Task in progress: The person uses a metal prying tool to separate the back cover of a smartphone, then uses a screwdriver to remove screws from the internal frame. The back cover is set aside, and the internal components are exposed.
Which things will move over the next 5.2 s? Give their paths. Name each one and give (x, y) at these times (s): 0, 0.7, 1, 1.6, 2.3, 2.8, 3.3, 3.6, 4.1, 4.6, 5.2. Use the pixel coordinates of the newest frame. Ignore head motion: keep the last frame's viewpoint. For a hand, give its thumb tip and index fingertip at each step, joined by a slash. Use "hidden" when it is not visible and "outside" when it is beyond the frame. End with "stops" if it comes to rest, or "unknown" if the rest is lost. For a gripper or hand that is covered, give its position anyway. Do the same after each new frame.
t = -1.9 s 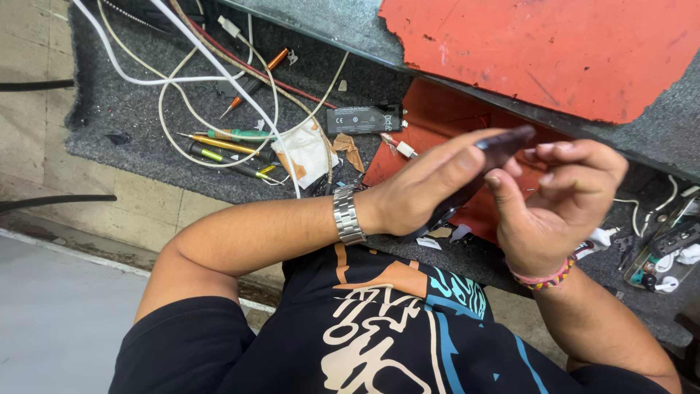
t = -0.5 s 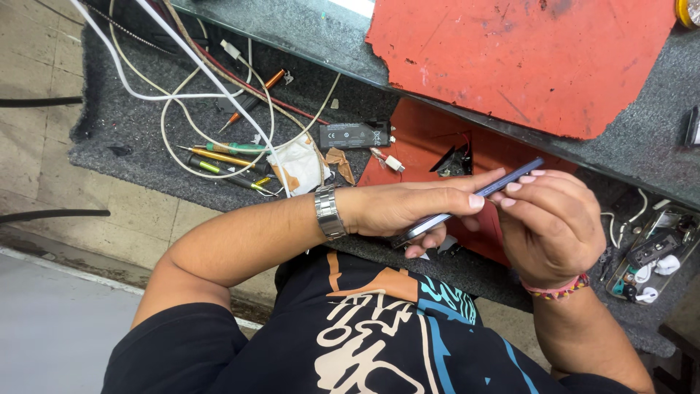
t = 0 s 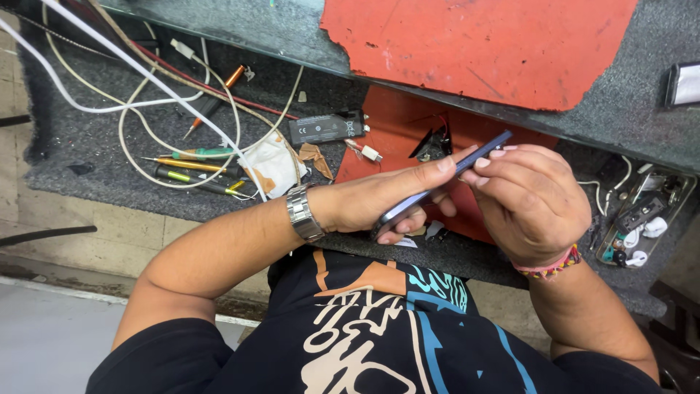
dark blue smartphone body: (446, 183) (437, 190) (441, 198) (439, 204) (437, 192) (445, 197) (437, 191) (438, 198) (438, 192) (456, 200) (430, 175)
left hand: (448, 157)/(453, 207) (438, 162)/(462, 166) (446, 171)/(464, 171) (450, 178)/(459, 170) (448, 168)/(467, 182) (453, 180)/(460, 167) (455, 168)/(472, 182) (449, 171)/(467, 170) (455, 163)/(463, 199) (455, 195)/(461, 168) (403, 223)/(470, 136)
right hand: (462, 168)/(477, 174) (419, 206)/(450, 195) (407, 223)/(430, 206) (417, 225)/(429, 217) (389, 234)/(405, 215) (394, 226)/(416, 220) (389, 226)/(424, 206) (402, 233)/(423, 220) (388, 237)/(409, 234) (407, 258)/(399, 243) (475, 218)/(497, 215)

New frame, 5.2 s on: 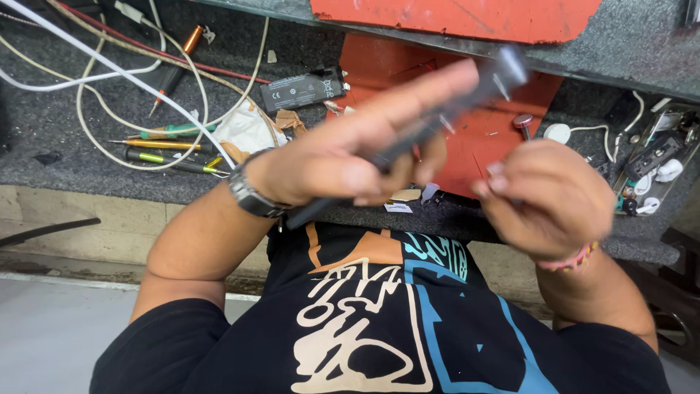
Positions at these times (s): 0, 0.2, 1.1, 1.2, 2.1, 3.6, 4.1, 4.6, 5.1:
dark blue smartphone body: (416, 134) (331, 74) (291, 23) (293, 22) (293, 26) (299, 23) (304, 26) (293, 20) (292, 21)
dark phone back cover: hidden (342, 72) (295, 14) (295, 12) (295, 18) (302, 15) (308, 18) (297, 12) (296, 12)
long metal tweezers: hidden (392, 171) (557, 121) (545, 120) (462, 156) (480, 162) (501, 128) (519, 167) (539, 140)
left hand: (386, 188)/(460, 86) (349, 103)/(378, 24) (360, 81)/outside (363, 82)/outside (406, 80)/outside (407, 74)/outside (408, 80)/outside (399, 73)/outside (398, 73)/outside
right hand: (472, 179)/(495, 174) (421, 185)/(428, 169) (516, 119)/(543, 84) (497, 113)/(531, 81) (422, 134)/(435, 124) (430, 118)/(452, 110) (443, 87)/(463, 78) (467, 119)/(494, 120) (483, 116)/(513, 106)

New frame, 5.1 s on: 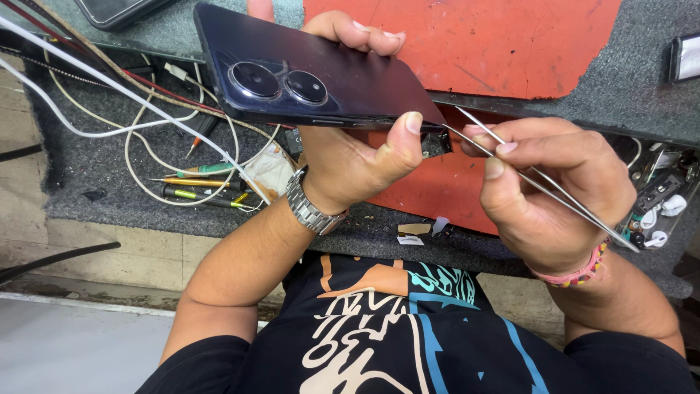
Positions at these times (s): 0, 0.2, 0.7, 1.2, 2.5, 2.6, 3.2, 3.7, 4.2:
dark blue smartphone body: (317, 79) (317, 79) (325, 84) (328, 93) (313, 80) (309, 75) (299, 69) (298, 64) (305, 71)
dark phone back cover: (320, 71) (320, 72) (327, 77) (330, 87) (315, 72) (311, 67) (303, 59) (303, 55) (309, 62)
long metal tweezers: (541, 181) (541, 183) (522, 190) (510, 196) (496, 183) (501, 165) (534, 159) (540, 146) (563, 151)
left hand: (410, 118)/(272, 16) (410, 118)/(276, 15) (422, 119)/(268, 24) (423, 122)/(262, 18) (405, 113)/(254, 24) (399, 109)/(254, 22) (393, 110)/(329, 37) (389, 108)/(334, 36) (393, 111)/(308, 27)
right hand: (488, 157)/(516, 149) (489, 160)/(516, 153) (474, 151)/(492, 146) (466, 143)/(481, 143) (452, 144)/(473, 151) (463, 141)/(482, 140) (478, 145)/(508, 140) (485, 144)/(505, 129) (495, 136)/(528, 112)

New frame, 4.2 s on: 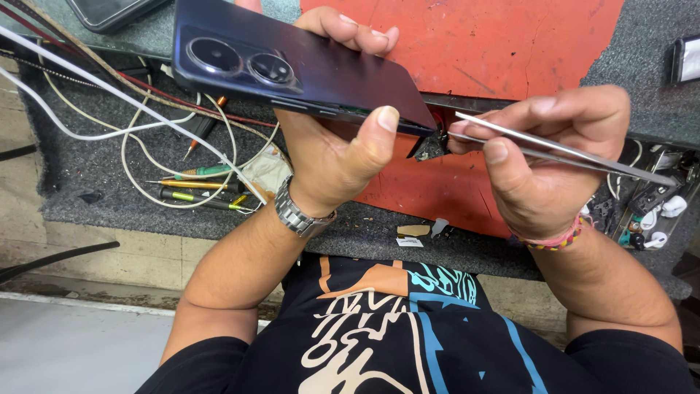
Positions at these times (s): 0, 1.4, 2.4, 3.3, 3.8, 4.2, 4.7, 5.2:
dark blue smartphone body: (303, 72) (309, 70) (302, 56) (310, 68) (362, 86) (368, 89) (359, 87) (365, 95)
dark phone back cover: (306, 63) (312, 63) (306, 47) (315, 61) (373, 83) (380, 84) (371, 82) (379, 88)
long metal tweezers: (563, 153) (528, 170) (525, 119) (408, 33) stops
left hand: (392, 112)/(306, 28) (402, 110)/(258, 28) (390, 106)/(349, 32) (383, 122)/(359, 40) (412, 164)/(414, 82) (411, 166)/(415, 86) (421, 170)/(418, 88) (424, 180)/(426, 101)
right hand: (495, 138)/(529, 114) (456, 130)/(480, 130) (448, 107)/(464, 101) (465, 63)/(516, 35) (425, 186)/(427, 134) (437, 170)/(440, 146) (406, 227)/(418, 119) (441, 192)/(434, 142)

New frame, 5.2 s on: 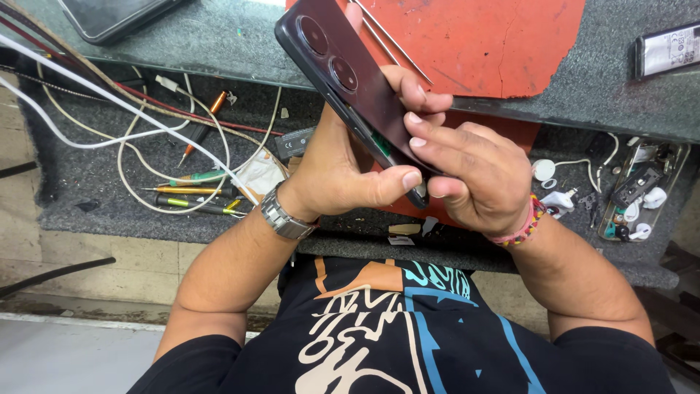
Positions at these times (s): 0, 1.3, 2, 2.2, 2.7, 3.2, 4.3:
dark blue smartphone body: (352, 98) (344, 102) (352, 114) (349, 113) (452, 150) (455, 165) (414, 150)
dark phone back cover: (365, 92) (360, 93) (377, 100) (374, 102) (463, 146) (467, 166) (487, 171)
left hand: (412, 177)/(411, 102) (395, 167)/(403, 101) (398, 177)/(416, 127) (399, 178)/(415, 118) (437, 238)/(430, 83) (428, 237)/(434, 89) (392, 215)/(439, 143)
right hand: (428, 188)/(420, 142) (409, 210)/(407, 123) (443, 174)/(433, 144) (436, 176)/(428, 144) (458, 205)/(496, 74) (468, 183)/(477, 92) (536, 158)/(529, 66)

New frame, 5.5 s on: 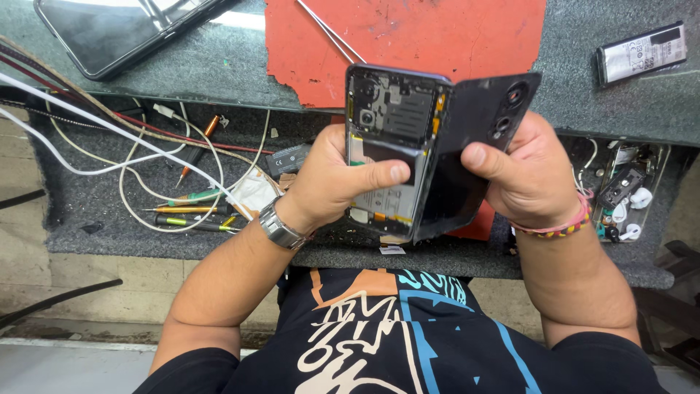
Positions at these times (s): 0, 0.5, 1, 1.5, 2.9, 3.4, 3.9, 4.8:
dark blue smartphone body: (392, 151) (385, 137) (389, 139) (394, 142) (262, 87) (283, 95) (270, 92) (303, 103)
dark phone back cover: (472, 155) (478, 140) (485, 145) (493, 149) (424, 177) (456, 57) (448, 62) (434, 72)
left hand: (401, 174)/(412, 147) (397, 155)/(399, 135) (396, 164)/(396, 145) (397, 171)/(395, 149) (263, 94)/(256, 72) (258, 90)/(273, 69) (210, 77)/(240, 52) (299, 90)/(291, 45)
right hand: (470, 154)/(456, 128) (475, 134)/(466, 110) (476, 145)/(474, 126) (479, 151)/(483, 132) (432, 171)/(419, 116) (438, 93)/(444, 70) (378, 38)/(381, 37) (483, 208)/(489, 195)

